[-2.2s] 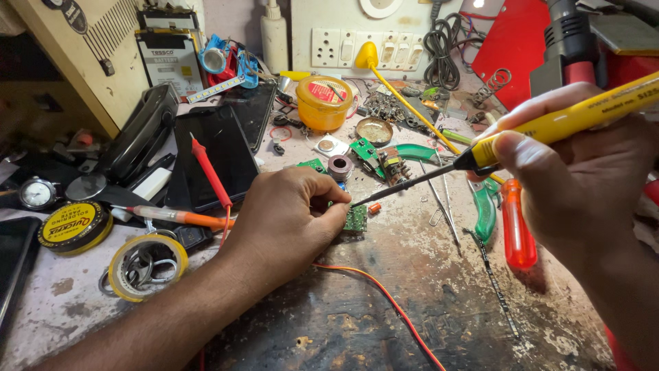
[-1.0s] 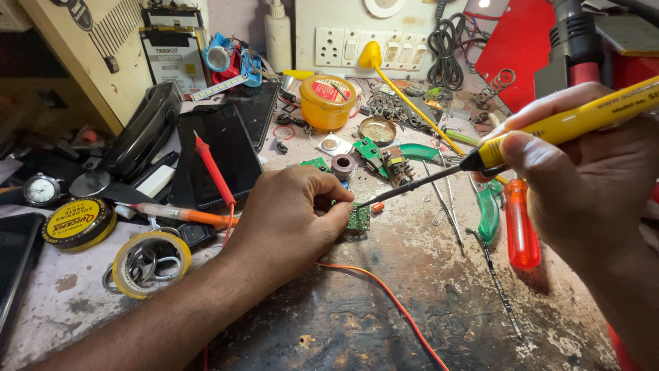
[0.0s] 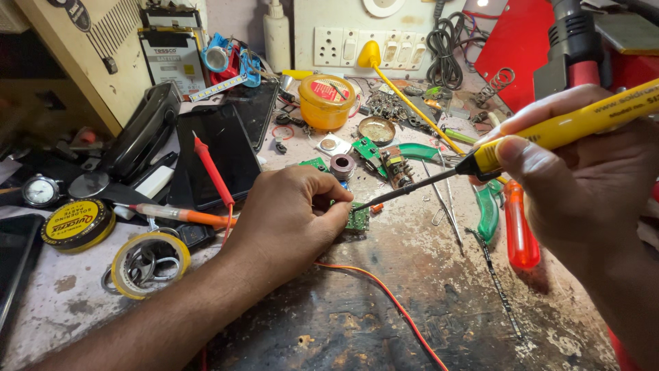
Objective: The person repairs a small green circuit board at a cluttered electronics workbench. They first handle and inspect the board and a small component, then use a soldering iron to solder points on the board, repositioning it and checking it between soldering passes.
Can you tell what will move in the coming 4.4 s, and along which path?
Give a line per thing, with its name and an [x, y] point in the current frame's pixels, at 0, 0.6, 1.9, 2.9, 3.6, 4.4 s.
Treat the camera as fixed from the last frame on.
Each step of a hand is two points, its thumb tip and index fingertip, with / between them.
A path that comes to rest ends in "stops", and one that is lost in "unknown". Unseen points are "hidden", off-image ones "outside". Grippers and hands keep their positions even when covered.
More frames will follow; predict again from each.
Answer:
yellow soldering iron: [511, 148] [511, 151] [520, 145] outside [555, 62] [555, 62]
small green circuit board: [355, 217] [356, 218] [355, 218] [355, 215] [370, 218] [393, 195]
left hand: [345, 206]/[345, 201] [346, 208]/[344, 202] [347, 206]/[344, 200] [354, 241]/[354, 200] [366, 246]/[363, 200] [382, 215]/[371, 168]
right hand: [511, 137]/[517, 130] [511, 140]/[519, 134] [526, 134]/[534, 127] outside [503, 105]/[545, 68] [416, 229]/[416, 183]

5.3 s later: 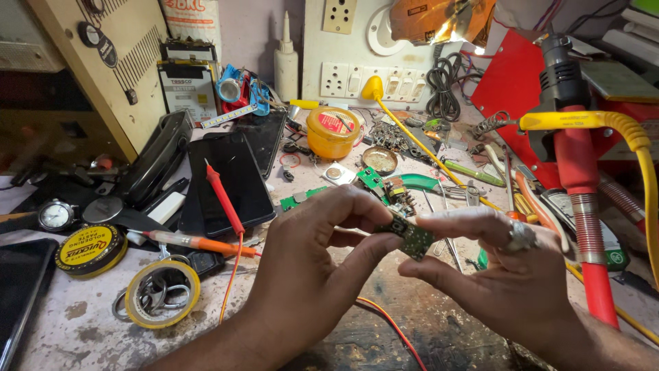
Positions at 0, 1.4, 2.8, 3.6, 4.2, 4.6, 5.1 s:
small green circuit board: [411, 237] [392, 243] [393, 245] [391, 233] stops
left hand: [396, 241]/[385, 221] [384, 232]/[405, 216] [387, 233]/[411, 219] [392, 248]/[389, 208] [390, 255]/[388, 223] [391, 254]/[391, 221] [390, 256]/[394, 217]
right hand: [413, 267]/[428, 225] [415, 249]/[410, 233] [420, 246]/[411, 234] [414, 263]/[415, 210] [419, 260]/[426, 206] stops

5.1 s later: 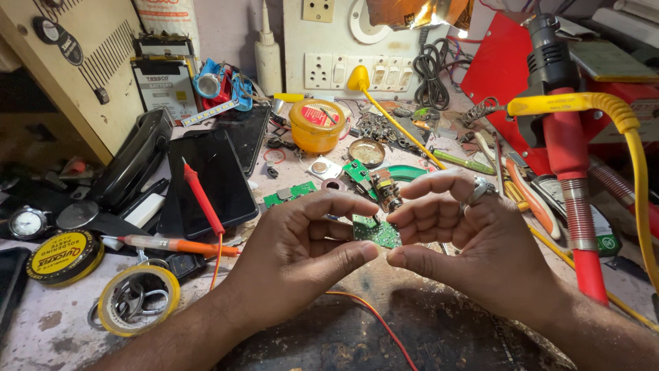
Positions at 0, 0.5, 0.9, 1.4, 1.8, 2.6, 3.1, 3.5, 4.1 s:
yellow soldering iron: [534, 105] [534, 105] [534, 105] [602, 66] [539, 185] [505, 199] [503, 196] [504, 195] [506, 191]
small green circuit board: [376, 232] [371, 230] [352, 241] [350, 251] [355, 249] stops
left hand: [370, 256]/[375, 215] [367, 251]/[367, 213] [349, 259]/[352, 227] [343, 271]/[348, 239] [351, 266]/[351, 239] stops
right hand: [400, 260]/[407, 200] [414, 231]/[421, 186] [488, 147]/[532, 123] [551, 97]/[555, 109] [582, 163]/[569, 182] [539, 179]/[530, 188] [535, 175]/[524, 184] [531, 174]/[522, 185] [533, 174]/[520, 179]

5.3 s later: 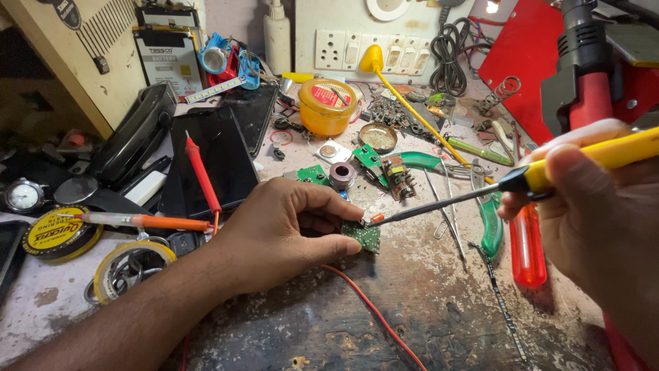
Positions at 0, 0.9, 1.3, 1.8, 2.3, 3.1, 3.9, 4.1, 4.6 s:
yellow soldering iron: [535, 177] [532, 181] [532, 183] [533, 190] [533, 195] [534, 198] [535, 201] [534, 205] [531, 209]
right hand: [571, 160]/[551, 166] [563, 165]/[546, 170] [561, 165]/[544, 165] [570, 175]/[549, 177] [564, 177]/[550, 174] [563, 183]/[556, 185] [565, 182]/[557, 184] [558, 186]/[556, 184] [554, 185]/[553, 184]

